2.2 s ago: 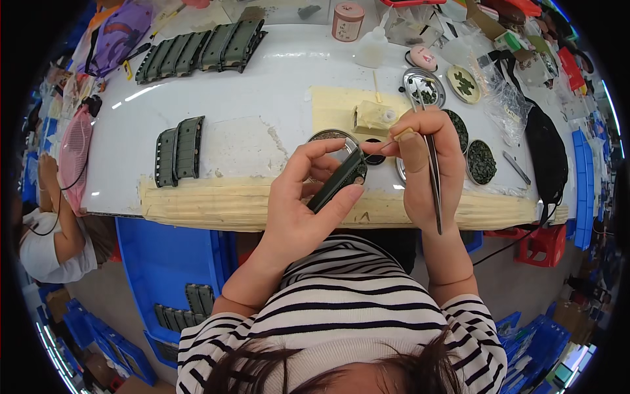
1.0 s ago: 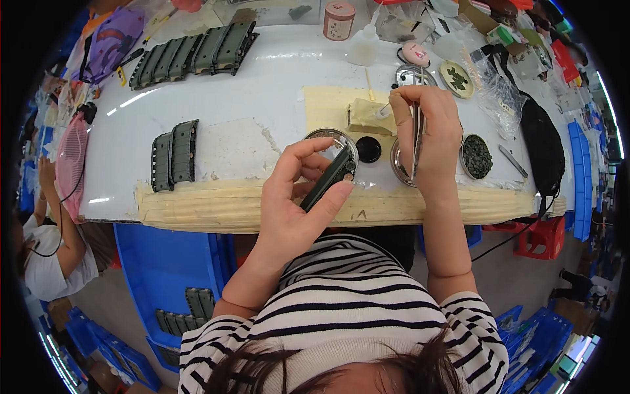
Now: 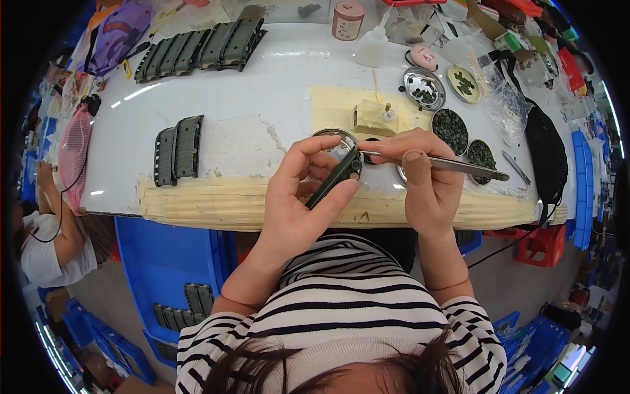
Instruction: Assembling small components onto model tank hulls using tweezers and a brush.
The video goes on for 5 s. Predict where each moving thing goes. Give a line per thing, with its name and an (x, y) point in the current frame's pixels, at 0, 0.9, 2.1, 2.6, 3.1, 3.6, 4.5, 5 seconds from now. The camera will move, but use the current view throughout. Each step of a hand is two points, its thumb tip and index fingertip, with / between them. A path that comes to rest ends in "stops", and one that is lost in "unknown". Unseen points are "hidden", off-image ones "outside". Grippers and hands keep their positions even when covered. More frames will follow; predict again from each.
metal tweezers: (438, 164) (454, 174) (460, 184) (458, 181) (477, 174) (472, 204) (463, 199) (392, 225)
green model tank hull: (336, 177) (357, 171) (339, 191) (231, 143) (212, 142) (210, 147) stops
green model tank hull: (242, 43) (242, 43) (242, 43) (242, 43) (242, 43) (246, 37) (248, 53) (345, 211)
left hand: (351, 186)/(336, 141) (343, 186)/(351, 153) (315, 178)/(358, 161) (246, 150)/(214, 119) (222, 145)/(193, 126) (261, 54)/(241, 25) (264, 69)/(254, 61) (325, 223)/(323, 223)
right hand: (402, 152)/(380, 148) (430, 161)/(401, 153) (455, 179)/(416, 161) (454, 175)/(416, 160) (468, 165)/(439, 149) (446, 178)/(436, 156) (432, 166)/(426, 152) (354, 229)/(377, 215)

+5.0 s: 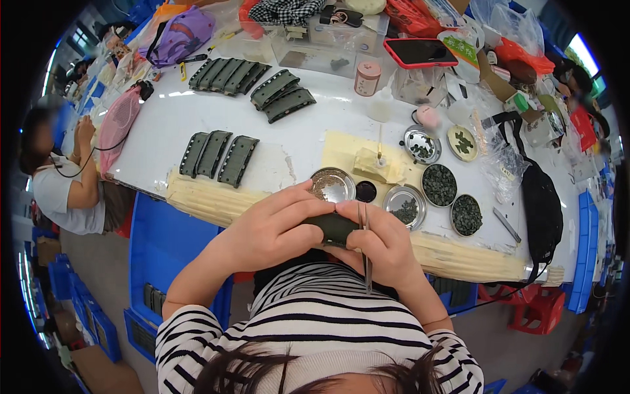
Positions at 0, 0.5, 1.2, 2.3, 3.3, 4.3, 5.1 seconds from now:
metal tweezers: (366, 248) (377, 247) (440, 211) (415, 221) (389, 250) (391, 246) (422, 225)
green model tank hull: (330, 230) (314, 198) (342, 221) (348, 210) (344, 213) stops
left hand: (313, 237)/(309, 232) (297, 196)/(321, 177) (344, 224)/(354, 204) (344, 193)/(348, 216) (340, 190)/(343, 215) (339, 191)/(343, 217) (339, 200)/(351, 196)
right hand: (335, 247)/(354, 236) (333, 250)/(366, 230) (417, 202)/(418, 202) (378, 218)/(373, 207) (352, 244)/(353, 217) (351, 240)/(351, 214) (386, 214)/(378, 207)

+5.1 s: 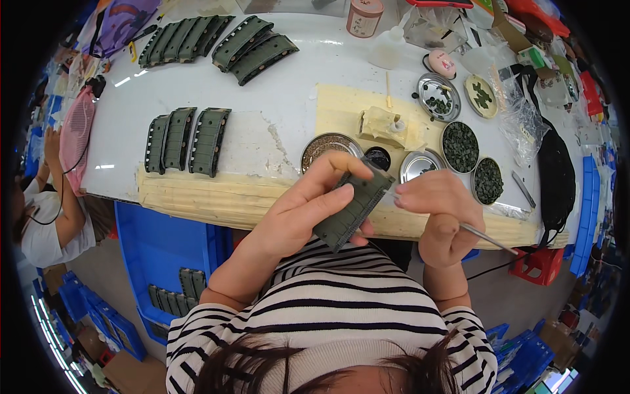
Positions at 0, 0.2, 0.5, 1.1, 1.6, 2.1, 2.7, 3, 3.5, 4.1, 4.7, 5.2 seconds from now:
metal tweezers: (461, 225) (445, 180) (434, 178) (430, 178) (444, 211) (440, 199) (437, 217) (436, 220) (430, 224) (425, 229) (415, 261) (413, 263)
green model tank hull: (352, 205) (322, 175) (304, 163) (282, 152) (324, 187) (312, 176) (307, 185) (307, 186) (306, 185) (307, 185) (314, 188) (315, 188)
left hand: (350, 186)/(363, 175) (327, 185)/(313, 129) (311, 182)/(302, 141) (276, 156)/(276, 138) (325, 186)/(332, 148) (299, 180)/(327, 137) (309, 174)/(314, 150) (312, 173)/(315, 151) (311, 172)/(313, 151) (313, 172)/(315, 153) (308, 177)/(319, 151) (311, 179)/(320, 153)
right hand: (415, 207)/(403, 197) (416, 164)/(402, 165) (400, 163)/(395, 162) (399, 163)/(394, 162) (430, 213)/(388, 197) (437, 189)/(387, 188) (403, 204)/(380, 199) (399, 206)/(379, 201) (388, 208)/(375, 199) (395, 210)/(375, 202) (379, 248)/(373, 222) (372, 247)/(372, 223)

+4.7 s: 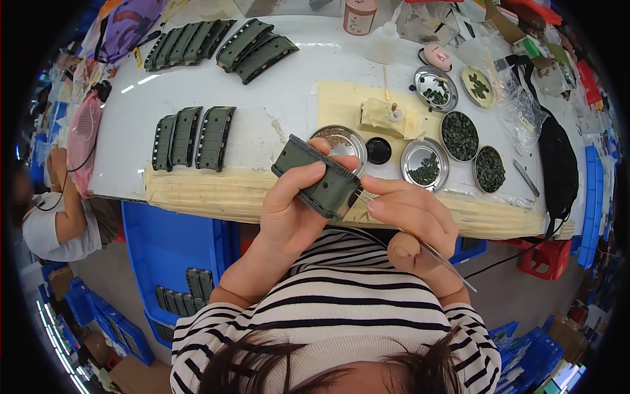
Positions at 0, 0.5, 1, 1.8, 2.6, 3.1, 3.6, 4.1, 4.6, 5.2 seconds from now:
metal tweezers: (418, 242) (417, 246) (422, 241) (437, 213) (380, 167) (386, 161) (385, 164) (388, 161) (410, 177) (411, 191)
green model tank hull: (317, 177) (318, 176) (320, 177) (301, 171) (266, 165) (289, 172) (293, 176) (295, 177) (339, 207) (335, 186)
left hand: (310, 166)/(320, 142) (313, 167)/(321, 143) (315, 167)/(323, 143) (295, 163)/(303, 132) (268, 163)/(232, 119) (267, 154)/(283, 154) (274, 155)/(288, 157) (275, 157)/(290, 161) (316, 164)/(337, 187) (317, 169)/(337, 176)
right hand: (382, 231)/(374, 205) (375, 231)/(373, 206) (401, 236)/(379, 203) (403, 203)/(388, 187) (344, 167)/(345, 162) (353, 161)/(358, 157) (353, 162)/(356, 157) (357, 159)/(355, 154) (370, 171)/(351, 172) (376, 179)/(353, 171)

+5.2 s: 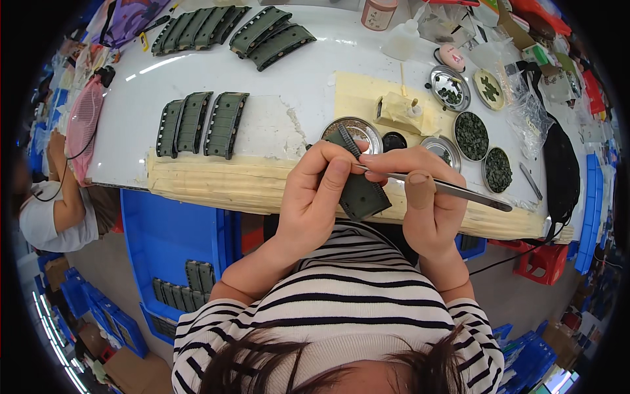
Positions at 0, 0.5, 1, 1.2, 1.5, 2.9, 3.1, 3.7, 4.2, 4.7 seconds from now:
metal tweezers: (435, 185) (434, 185) (457, 168) (446, 168) (443, 169) (428, 209) (428, 209) (422, 224) (421, 231) (445, 243)
green model tank hull: (354, 177) (353, 175) (329, 157) (325, 156) (318, 155) hidden (327, 152) (327, 151) (328, 146) (329, 140)
left hand: (337, 160)/(357, 168) (344, 162)/(359, 167) (325, 155)/(296, 103) (313, 146)/(309, 113) (301, 146)/(310, 116) unknown
right hand: (401, 171)/(377, 163) (395, 172)/(378, 164) (434, 150)/(415, 151) (419, 151)/(409, 153) (416, 152)/(408, 152) (391, 197)/(374, 185) (391, 196)/(374, 184) (378, 207)/(370, 190) (377, 218)/(371, 194) (412, 292)/(399, 267)

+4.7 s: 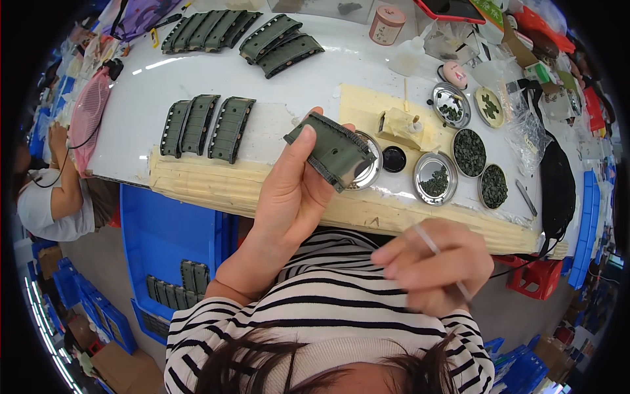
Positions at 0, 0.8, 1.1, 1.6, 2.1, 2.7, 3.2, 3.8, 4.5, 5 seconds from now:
metal tweezers: (438, 254) outside (360, 383) (475, 281) (425, 236) (413, 234) (403, 245) (433, 233) (421, 217) (458, 204)
green model tank hull: (331, 151) (328, 124) (321, 120) (332, 119) (342, 150) (337, 153) (337, 155) (334, 140) (338, 133) (340, 135)
left hand: (297, 130)/(327, 113) (274, 99)/(330, 114) (269, 100)/(326, 117) (281, 98)/(336, 118) (281, 120)/(319, 137) (279, 127)/(315, 134) (280, 128)/(328, 133) (279, 111)/(327, 129) (278, 101)/(339, 112) (278, 109)/(343, 121)
right hand: (404, 299)/(393, 276) outside outside/(387, 386) (476, 345)/(449, 261) (377, 212)/(395, 181) (377, 200)/(383, 175) (385, 209)/(380, 181) (381, 210)/(403, 182) (369, 187)/(387, 166) (385, 194)/(410, 164)

